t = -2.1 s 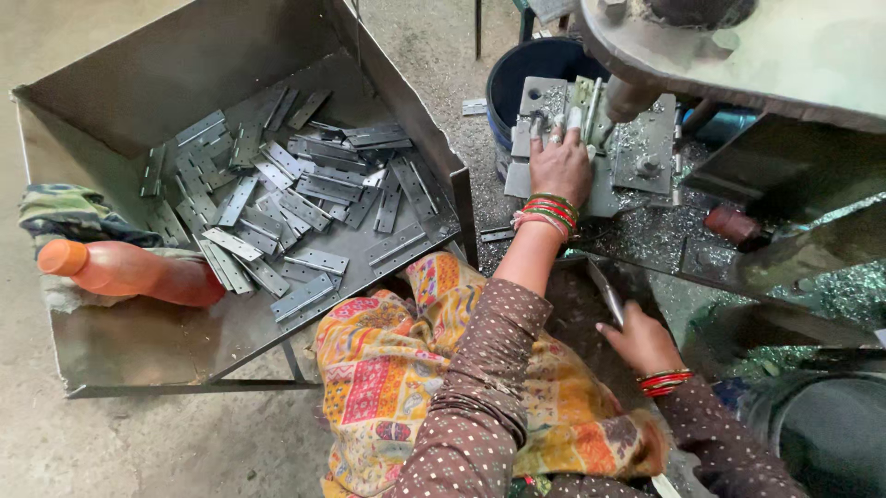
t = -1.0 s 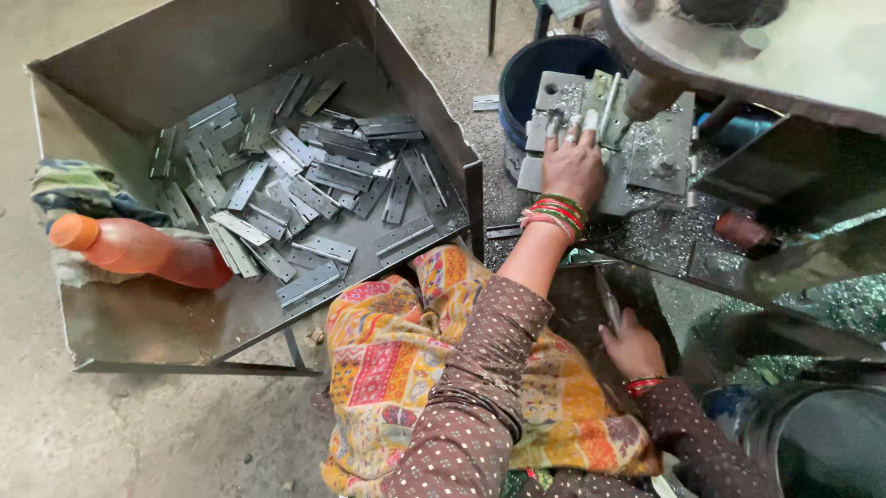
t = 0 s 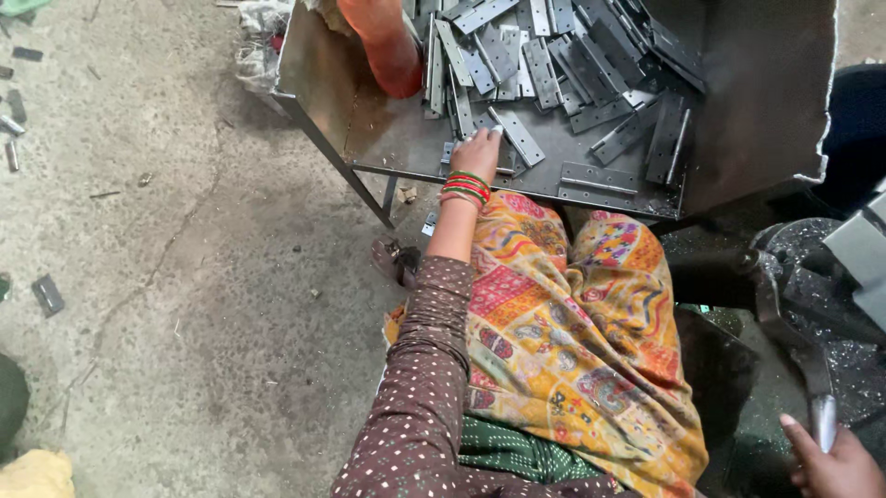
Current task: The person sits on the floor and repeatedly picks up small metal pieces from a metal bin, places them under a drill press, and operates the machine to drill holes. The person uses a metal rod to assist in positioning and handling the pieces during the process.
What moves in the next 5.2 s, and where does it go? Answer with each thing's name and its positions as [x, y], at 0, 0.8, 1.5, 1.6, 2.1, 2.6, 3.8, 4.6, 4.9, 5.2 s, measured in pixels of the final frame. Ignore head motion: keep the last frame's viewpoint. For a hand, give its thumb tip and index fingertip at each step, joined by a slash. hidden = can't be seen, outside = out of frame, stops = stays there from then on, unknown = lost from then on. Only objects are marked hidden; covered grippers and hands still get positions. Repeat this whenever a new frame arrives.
metal drill press lever handle: [822, 408] [760, 379] [751, 385] [750, 383] [759, 384] [765, 386] [753, 383] [717, 383] [745, 386] [718, 381]
steel butt hinge: [479, 158] [783, 181] outside outside outside outside outside outside outside outside
left hand: [497, 133]/[501, 121] [655, 149]/[707, 115] [784, 292]/[827, 271] [802, 287]/[847, 274] [793, 303]/[836, 284] [844, 322]/[841, 283] [849, 288]/[858, 262] [852, 292]/[853, 267] [857, 285]/[860, 268] [863, 284]/[863, 269]
right hand: [781, 418]/[805, 441] [731, 390]/[752, 411] [723, 389]/[741, 411] [723, 388]/[743, 410] [731, 389]/[749, 410] [734, 391]/[755, 414] [719, 394]/[745, 414] [690, 389]/[709, 404] [711, 395]/[738, 416] [690, 388]/[711, 405]

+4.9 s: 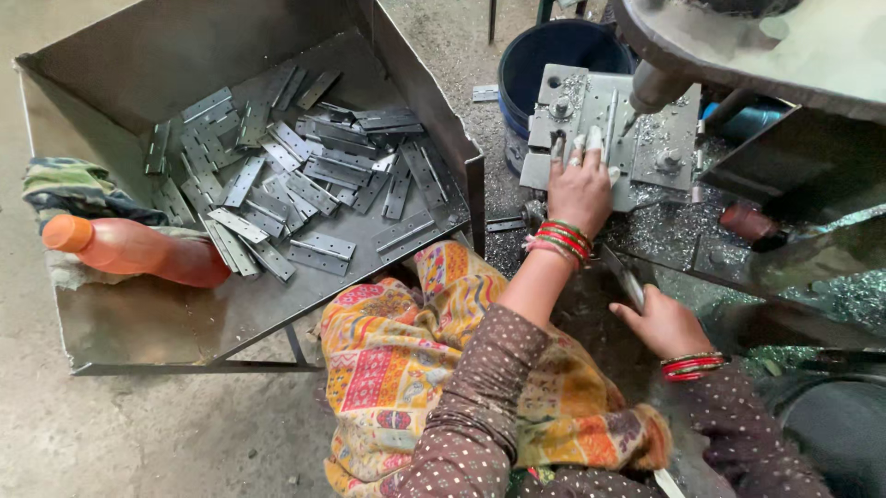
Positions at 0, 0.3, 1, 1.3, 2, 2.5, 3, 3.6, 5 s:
metal drill press lever handle: [630, 286] [614, 296] [623, 285] [614, 296] [622, 279] [625, 282] [622, 289] [624, 279] [618, 285]
steel butt hinge: [609, 127] [612, 120] [612, 102] [611, 101] [627, 167] [581, 161] [604, 155] [593, 128] [604, 136]
left hand: [600, 177]/[595, 164] [601, 174]/[597, 164] [595, 151]/[594, 145] [595, 153]/[593, 145] [613, 197]/[603, 185] [584, 198]/[556, 173] [599, 195]/[590, 172] [570, 140]/[564, 117] [594, 181]/[586, 167]
right hand: [615, 312]/[647, 311] [601, 318]/[627, 317] [612, 317]/[641, 316] [599, 314]/[623, 317] [620, 296]/[634, 283] [619, 295]/[637, 279] [614, 304]/[636, 292] [613, 305]/[643, 301] [609, 308]/[636, 306]

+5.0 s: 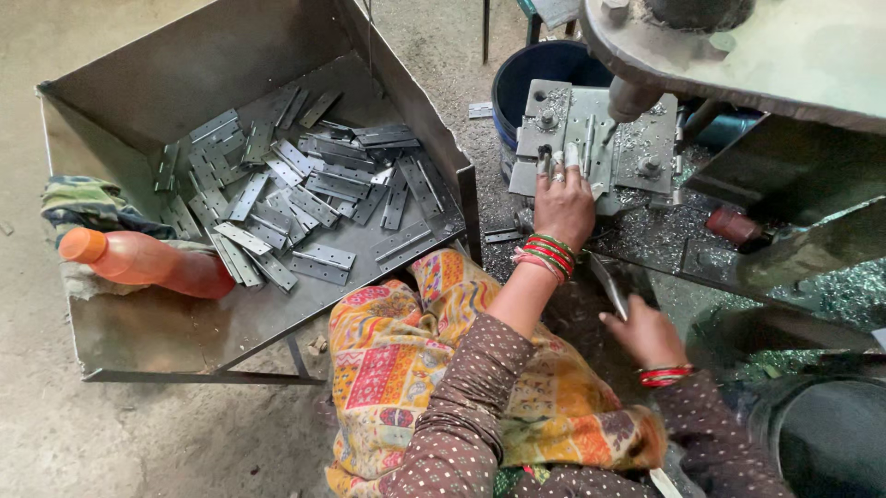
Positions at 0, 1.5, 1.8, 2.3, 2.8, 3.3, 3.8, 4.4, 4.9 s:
metal drill press lever handle: [612, 290] [621, 285] [613, 294] [610, 301] [610, 297] [608, 301] [633, 290] [691, 279] [689, 272]
steel butt hinge: [588, 147] [591, 133] [592, 135] [595, 131] [595, 131] [596, 113] stops
steel butt hinge: [321, 263] [321, 263] [321, 263] [321, 263] [321, 263] [321, 263] [321, 263] [326, 260] [346, 244]
left hand: [582, 189]/[575, 176] [583, 173]/[576, 160] [586, 181]/[582, 171] [587, 180]/[582, 170] [584, 185]/[581, 179] [583, 164]/[582, 160] [573, 190]/[573, 169] [331, 240]/[295, 240] [347, 228]/[346, 227]
right hand: [603, 314]/[630, 311] [609, 310]/[639, 307] [605, 320]/[633, 317] [601, 322]/[627, 318] [602, 322]/[629, 317] [599, 326]/[625, 320] [621, 316]/[648, 315] [672, 307]/[687, 296] [651, 288]/[674, 291]

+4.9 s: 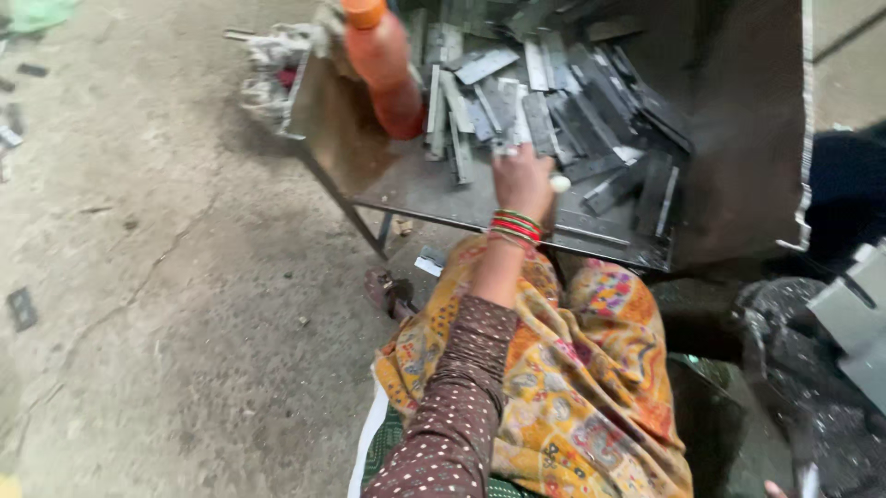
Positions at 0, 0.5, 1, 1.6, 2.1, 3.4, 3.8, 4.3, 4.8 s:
metal drill press lever handle: [808, 479] [760, 450] [734, 431] [734, 432] [704, 435] [715, 432] [701, 431] stops
steel butt hinge: [540, 187] [571, 220] [825, 330] [854, 358] [863, 334] [870, 337] outside outside outside
left hand: [547, 170]/[547, 168] [563, 194]/[562, 179] [763, 332]/[773, 304] [816, 395]/[818, 353] [816, 355]/[821, 330] [812, 364]/[812, 339] [836, 348]/[838, 320] [821, 352]/[829, 329] [838, 344]/[836, 330]
right hand: [754, 456]/[769, 474] [732, 449]/[752, 472] [706, 437]/[728, 457] [701, 440]/[732, 459] [683, 441]/[703, 459] [686, 438]/[713, 455] [675, 437]/[696, 455] stops

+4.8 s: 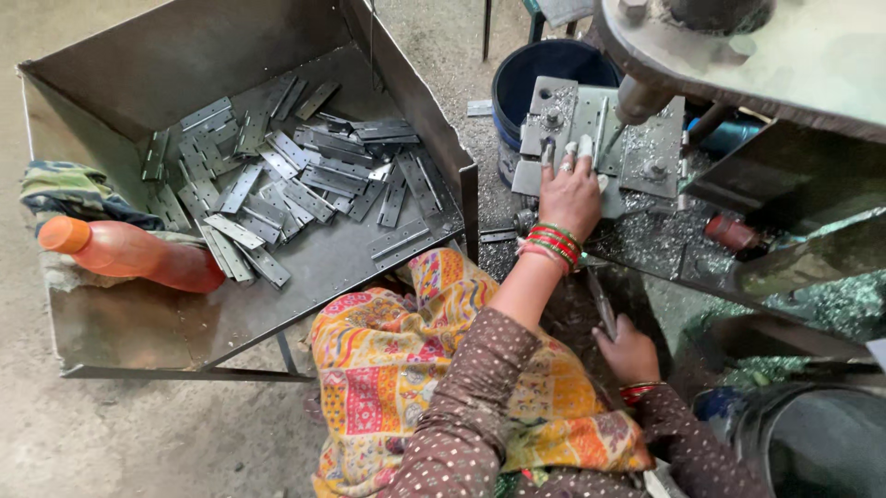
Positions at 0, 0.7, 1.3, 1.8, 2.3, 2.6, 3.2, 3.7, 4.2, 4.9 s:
metal drill press lever handle: [604, 307] [613, 294] [613, 293] [616, 288] [613, 289] [614, 286] [618, 291] [608, 300] [610, 298] [614, 295]
steel butt hinge: [599, 131] [600, 132] [600, 118] [598, 129] [594, 179] [555, 171] [593, 164] [593, 167] [591, 166] [591, 150]
left hand: [590, 185]/[586, 176] [586, 183]/[585, 171] [588, 169]/[585, 161] [586, 191]/[584, 183] [602, 215]/[594, 203] [593, 182]/[590, 167] [595, 203]/[583, 181] [588, 202]/[578, 181] [588, 207]/[579, 191] [588, 192]/[580, 176]
right hand: [592, 324]/[614, 325] [602, 322]/[630, 318] [604, 323]/[632, 324] [607, 311]/[635, 317] [600, 309]/[627, 313] [602, 309]/[629, 315] [607, 312]/[633, 314] [595, 324]/[624, 320] [597, 325]/[627, 320] [602, 321]/[633, 319]

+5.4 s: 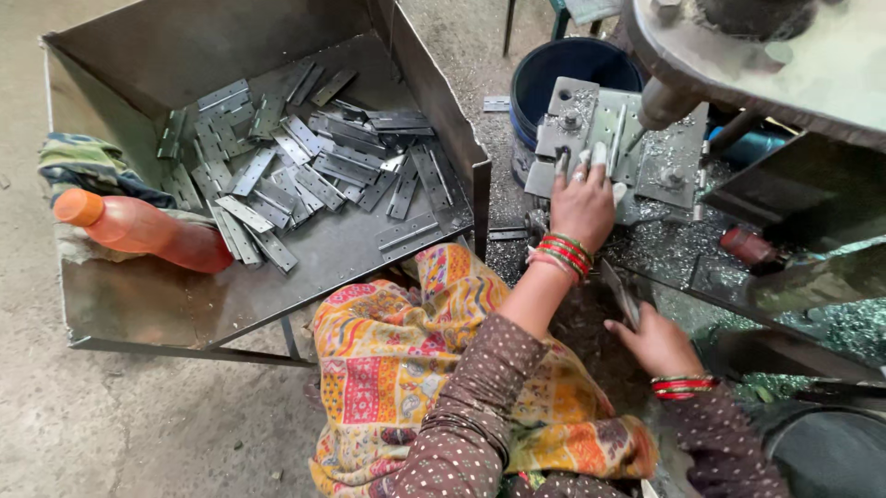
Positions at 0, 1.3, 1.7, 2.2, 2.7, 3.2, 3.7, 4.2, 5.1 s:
metal drill press lever handle: [624, 297] [618, 299] [612, 309] [639, 306] [686, 310] [705, 320] [654, 309] [620, 294] [622, 291]
steel butt hinge: [616, 138] [620, 118] [620, 116] [618, 123] stops
steel butt hinge: [346, 166] [346, 166] [346, 166] [346, 166] [346, 166] [361, 168] [408, 207] [550, 183] [597, 192]
left hand: [604, 195]/[601, 185] [599, 155]/[601, 152] [603, 159]/[604, 154] [568, 205]/[572, 186] [390, 204]/[377, 180] [367, 173]/[372, 173] [408, 221]/[401, 202] [527, 199]/[529, 170] [607, 237]/[586, 208]
right hand: [609, 326]/[639, 323] [606, 328]/[636, 329] [600, 333]/[624, 332] [624, 332]/[645, 333] [666, 335]/[692, 341] [686, 345]/[702, 347] [634, 325]/[657, 333] [607, 314]/[632, 323] [605, 313]/[638, 316]

